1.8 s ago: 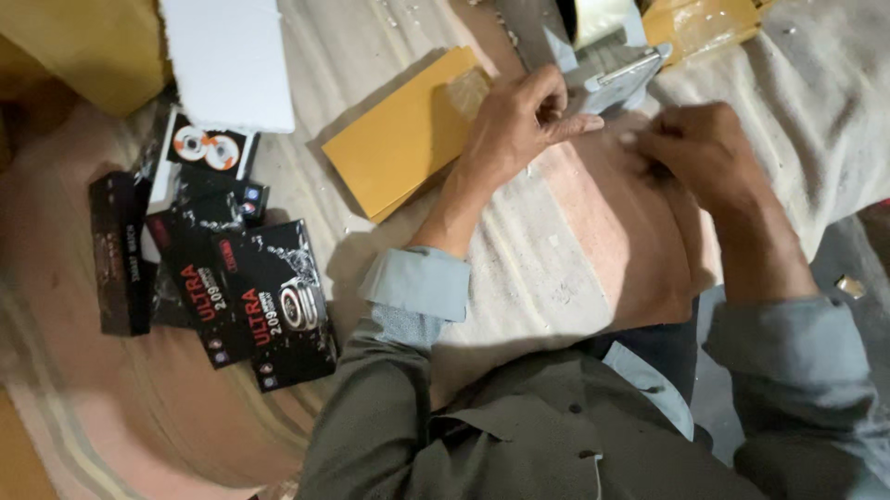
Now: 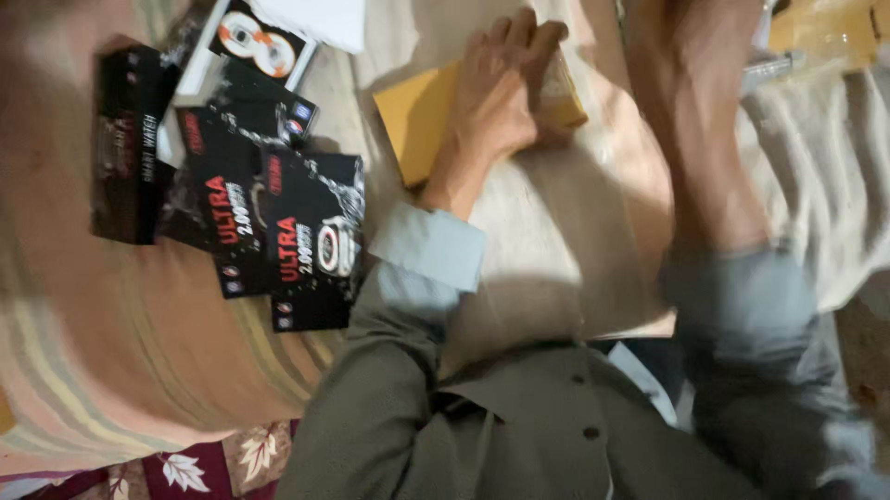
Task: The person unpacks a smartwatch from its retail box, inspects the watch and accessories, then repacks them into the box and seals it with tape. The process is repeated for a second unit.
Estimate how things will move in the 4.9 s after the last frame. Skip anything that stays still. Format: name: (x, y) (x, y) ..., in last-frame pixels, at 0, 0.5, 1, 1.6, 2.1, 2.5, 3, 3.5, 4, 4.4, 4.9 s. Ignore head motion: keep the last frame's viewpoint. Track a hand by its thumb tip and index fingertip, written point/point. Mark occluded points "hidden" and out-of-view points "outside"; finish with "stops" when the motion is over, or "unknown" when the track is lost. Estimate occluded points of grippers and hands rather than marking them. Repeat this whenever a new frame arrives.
yellow cardboard box: (476, 108) (521, 51) (565, 55) (610, 43) (586, 50) (568, 54) (479, 56) (508, 56) (506, 54) (517, 51) (520, 75)
strip of clear tape: hidden outside (583, 9) (604, 33) hidden hidden hidden hidden hidden hidden hidden
left hand: (548, 125)/(559, 31) (578, 49)/outside (583, 44)/(519, 3) (586, 44)/(541, 37) (642, 65)/outside (624, 76)/(543, 5) outside (497, 13)/outside outside/(425, 0) (469, 13)/outside (502, 44)/(465, 32)

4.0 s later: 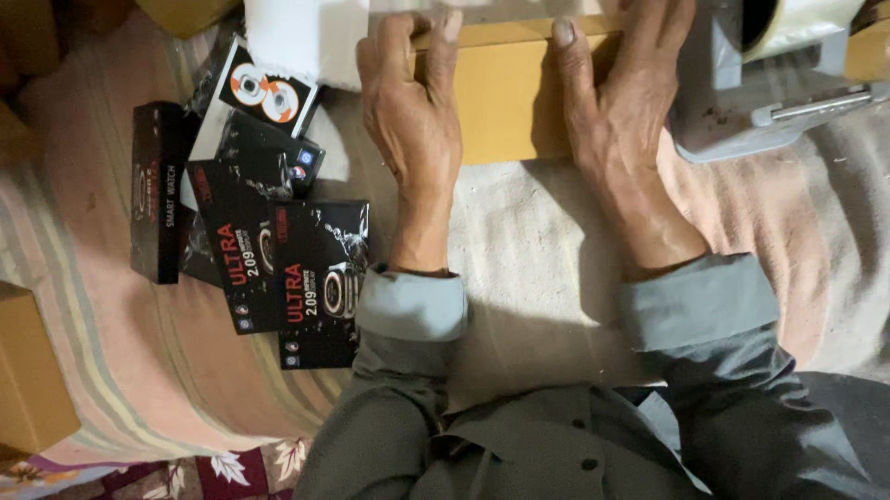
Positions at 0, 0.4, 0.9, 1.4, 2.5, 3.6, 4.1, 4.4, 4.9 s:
yellow cardboard box: (512, 92) (525, 86) (536, 101) (540, 105) (541, 108) (543, 120) (533, 128) stops
left hand: (453, 32)/(428, 30) (468, 52)/outside (516, 67)/(479, 52) (517, 67)/(503, 56) (513, 76)/(492, 56) (502, 81)/(489, 75) (521, 87)/(494, 83) (527, 91)/(492, 73) (548, 191)/(516, 64)
right hand: (576, 33)/(615, 0) outside (541, 63)/(589, 31) (548, 67)/(563, 49) (552, 75)/(569, 26) (587, 67)/(585, 33) (543, 90)/(560, 52) (547, 84)/(557, 47) (518, 111)/(553, 51)

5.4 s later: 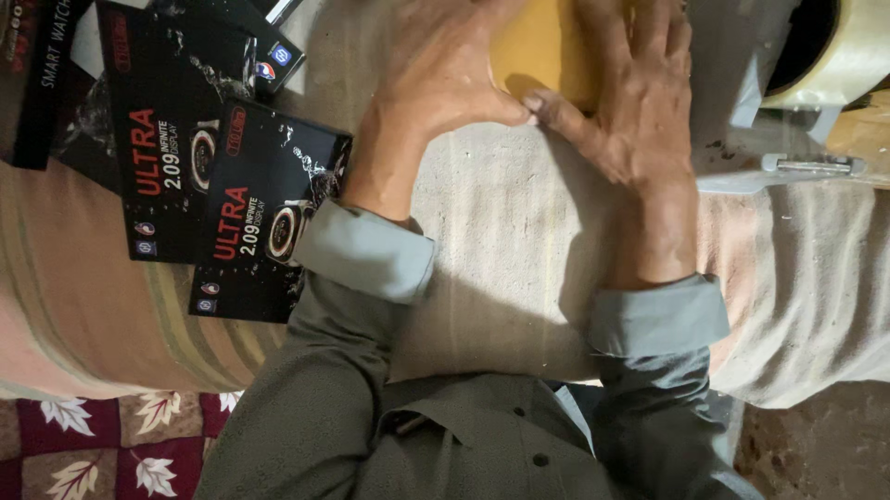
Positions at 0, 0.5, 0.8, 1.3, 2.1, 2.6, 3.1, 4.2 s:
yellow cardboard box: (549, 49) (550, 29) (572, 50) (558, 87) (545, 44) (544, 44) (545, 42) (536, 49)
left hand: (527, 123)/outside (532, 69)/outside (547, 80)/(519, 15) (594, 62)/(575, 26) (505, 138)/outside (546, 62)/outside outside outside
right hand: (536, 104)/outside (564, 85)/(595, 7) (579, 84)/(635, 28) (615, 54)/(605, 27) (540, 101)/outside (557, 58)/outside (605, 6)/outside (571, 35)/outside

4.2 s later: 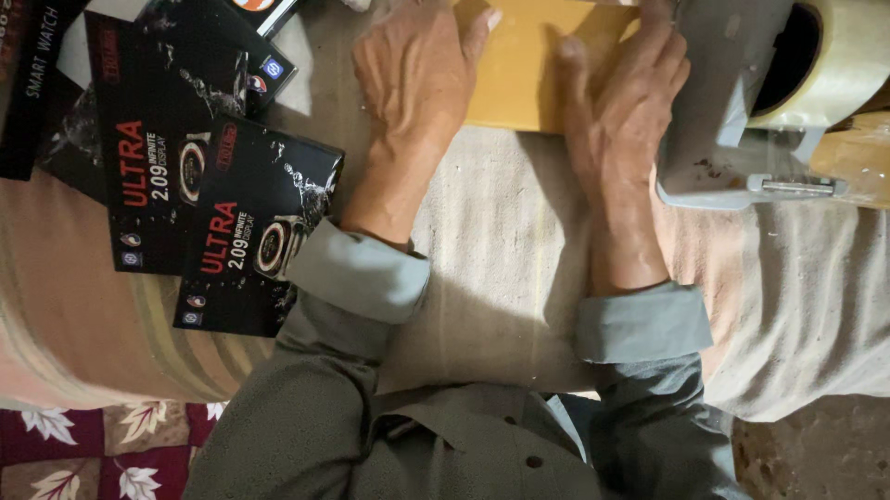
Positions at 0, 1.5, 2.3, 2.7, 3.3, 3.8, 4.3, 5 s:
yellow cardboard box: (531, 67) (537, 91) (540, 100) (537, 104) (581, 80) (565, 71) (546, 107) hidden
left hand: (504, 17)/(447, 7) (498, 17)/(458, 0) (522, 27)/(469, 12) (521, 24)/(467, 8) (536, 5)/outside outside outside outside/(533, 16)
right hand: (565, 54)/(648, 4) (616, 30)/(634, 20) (576, 38)/(625, 41) (557, 63)/(623, 34) (702, 29)/(686, 31) (626, 46)/(645, 28) (619, 158)/(645, 122) outside

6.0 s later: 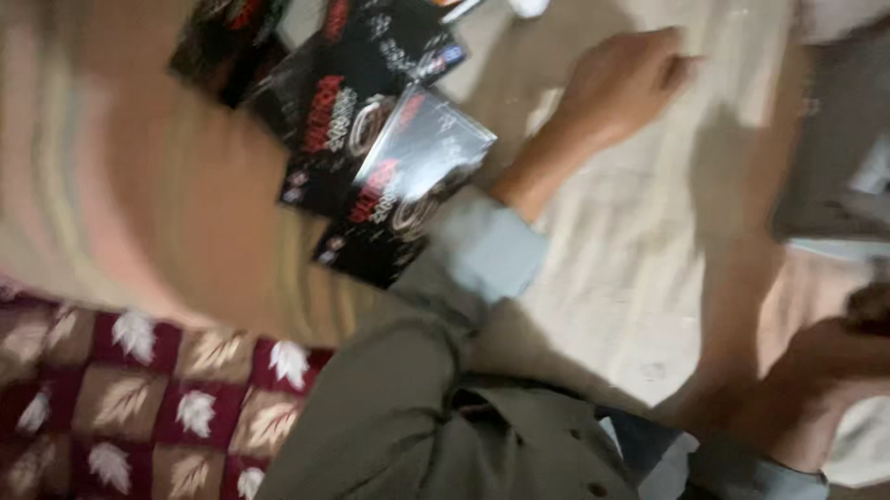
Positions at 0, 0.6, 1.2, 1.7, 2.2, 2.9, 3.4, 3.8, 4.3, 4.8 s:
black smartwatch box: (403, 187) (403, 187) (413, 155) (719, 26) (661, 42) (683, 79) (677, 79) (678, 82) (681, 88) (665, 94)
left hand: (691, 60)/(662, 62) (689, 66)/(678, 42) (682, 51)/(670, 36) outside outside outside (743, 4)/outside (751, 5)/outside (758, 10)/outside (737, 41)/outside
right hand: (873, 234)/(855, 226) (498, 16)/outside (473, 107)/(490, 90) (793, 103)/(814, 118) (723, 108)/(723, 69) (728, 66)/(715, 53) (735, 59)/(723, 45) (739, 62)/(722, 46) (737, 67)/(716, 50) (750, 92)/(765, 48)

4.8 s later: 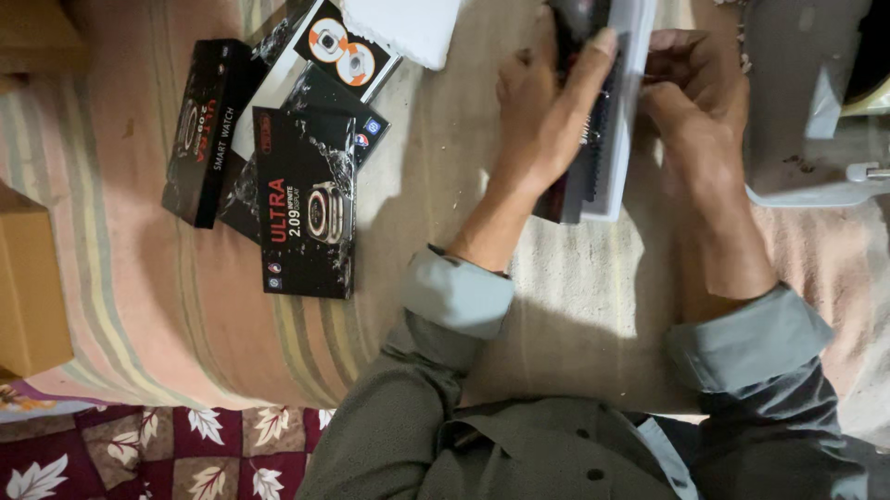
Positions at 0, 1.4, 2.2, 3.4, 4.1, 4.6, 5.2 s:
black smartwatch box: (578, 104) (459, 124) (424, 137) (455, 139) (389, 138) (401, 139) (444, 146)
white plastic tray: (623, 108) (515, 116) (609, 107) (658, 89) stops
dark ribbed watch strap: (598, 153) hidden (512, 165) (588, 156) (561, 146) stops
left hand: (611, 50)/(564, 14) (493, 68)/(486, 21) (502, 75)/(495, 67) (488, 94)/(451, 24) (425, 96)/(412, 86) (419, 60)/(375, 13) (557, 82)/(497, 9)
right hand: (643, 88)/(645, 45) (494, 196)/(571, 66) (685, 96)/(678, 58) (615, 122)/(601, 110) (458, 85)/(451, 43) (474, 138)/(472, 126) (671, 84)/(676, 79)

